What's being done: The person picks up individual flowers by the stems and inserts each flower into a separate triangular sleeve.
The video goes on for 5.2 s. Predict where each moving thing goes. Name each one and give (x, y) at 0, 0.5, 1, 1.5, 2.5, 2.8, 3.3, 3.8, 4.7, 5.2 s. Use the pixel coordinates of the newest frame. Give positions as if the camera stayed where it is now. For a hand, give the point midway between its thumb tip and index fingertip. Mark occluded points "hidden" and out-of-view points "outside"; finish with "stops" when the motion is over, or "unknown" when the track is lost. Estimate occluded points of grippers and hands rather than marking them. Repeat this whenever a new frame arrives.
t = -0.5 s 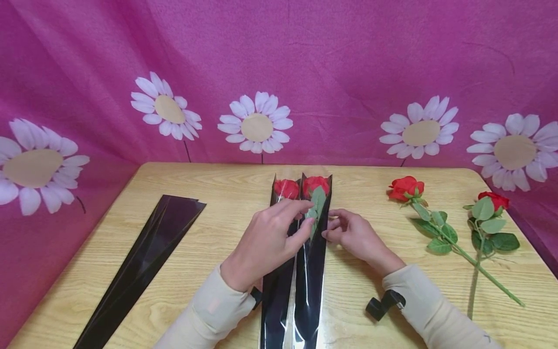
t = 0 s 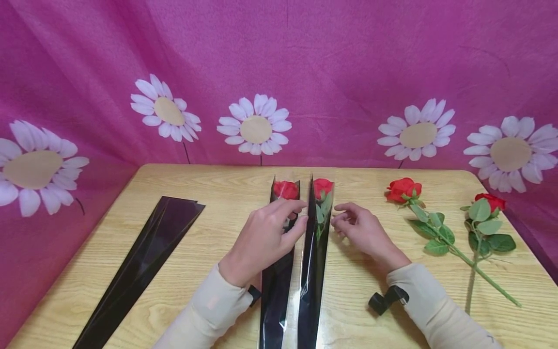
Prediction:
black triangular sleeve: (146, 263) (146, 263) (146, 263) (130, 272) (122, 275) (123, 271) (131, 258) (161, 252) (234, 243) (250, 247)
left hand: (308, 211) (267, 194) (208, 190) (194, 199) (189, 205) (186, 198) (199, 183) (229, 179) (291, 202) (315, 223)

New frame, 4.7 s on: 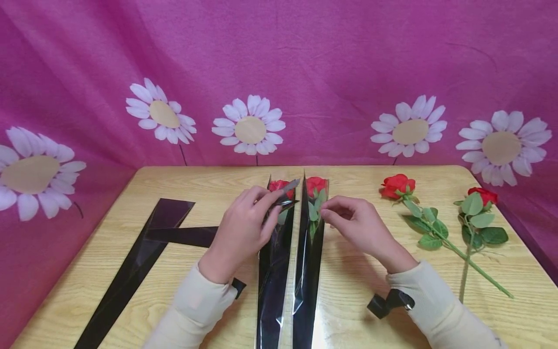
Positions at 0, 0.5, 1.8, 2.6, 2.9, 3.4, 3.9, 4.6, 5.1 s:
black triangular sleeve: (216, 237) (235, 242) (238, 239) (232, 250) (224, 254) stops
left hand: (285, 200) (309, 220) (321, 215) (317, 214) (311, 218) stops
right hand: (322, 211) (319, 211) (320, 216) (327, 213) (328, 212) (328, 212) (338, 204) (380, 190) (399, 188)

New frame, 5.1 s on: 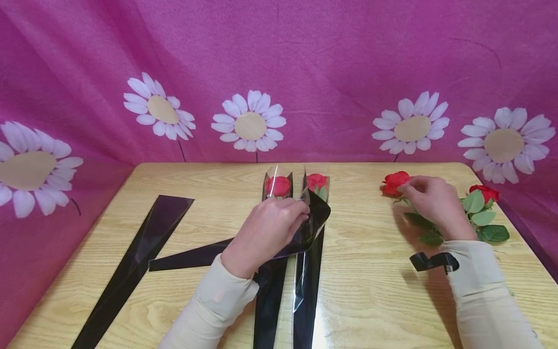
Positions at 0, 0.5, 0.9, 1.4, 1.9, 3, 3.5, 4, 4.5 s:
red rose with leafy stem: (428, 224) (430, 224) (429, 223) (430, 222) (424, 204) (418, 188) (412, 183) (416, 175) (418, 173)
right hand: (400, 185) (409, 195) (408, 200) (409, 199) (411, 180) (411, 159) (411, 159) (422, 151) (433, 141)

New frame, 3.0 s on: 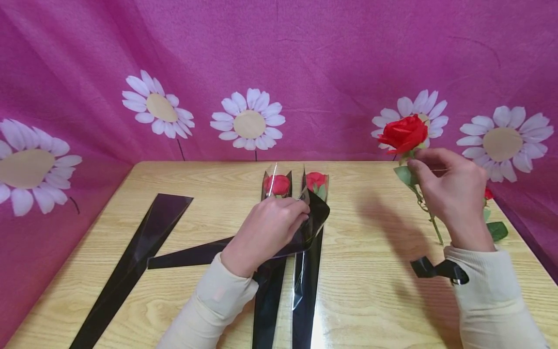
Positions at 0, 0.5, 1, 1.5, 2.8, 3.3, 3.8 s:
red rose with leafy stem: (417, 186) (410, 180) (414, 173) (415, 171) (426, 171) (399, 179) (379, 186)
right hand: (410, 157) (410, 158) (421, 149) (432, 140) (460, 141) (424, 147) (401, 160)

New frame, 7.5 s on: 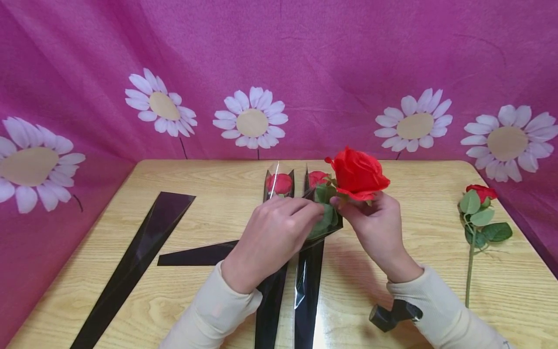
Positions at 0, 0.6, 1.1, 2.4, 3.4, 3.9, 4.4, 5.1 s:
black triangular sleeve: (229, 249) (230, 251) (236, 252) (253, 249) (251, 247) (247, 255) (246, 261) (244, 267)
red rose with leafy stem: (323, 215) (322, 221) (321, 230) (321, 213) (319, 220) (316, 222) (316, 223) (314, 228)
right hand: (340, 190) (337, 197) (342, 217) (356, 191) (358, 195) (345, 203) (339, 209) (322, 221)

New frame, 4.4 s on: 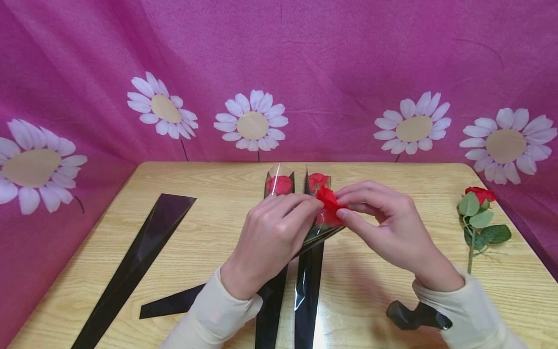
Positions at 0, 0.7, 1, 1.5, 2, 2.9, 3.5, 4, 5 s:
black triangular sleeve: (247, 262) (244, 267) (244, 269) (244, 270) (263, 253) (307, 223) (284, 201) (251, 183) (252, 240)
red rose with leafy stem: (316, 224) (314, 229) (313, 232) (315, 233) (303, 219) (323, 205) (295, 176) (247, 149) (254, 203)
left hand: (324, 210) (323, 209) (324, 210) (327, 210) (325, 202) (320, 203) (293, 181) (252, 159) (257, 193)
right hand: (338, 210) (322, 222) (319, 224) (322, 220) (340, 198) (382, 162) (386, 159) (381, 161) (375, 167)

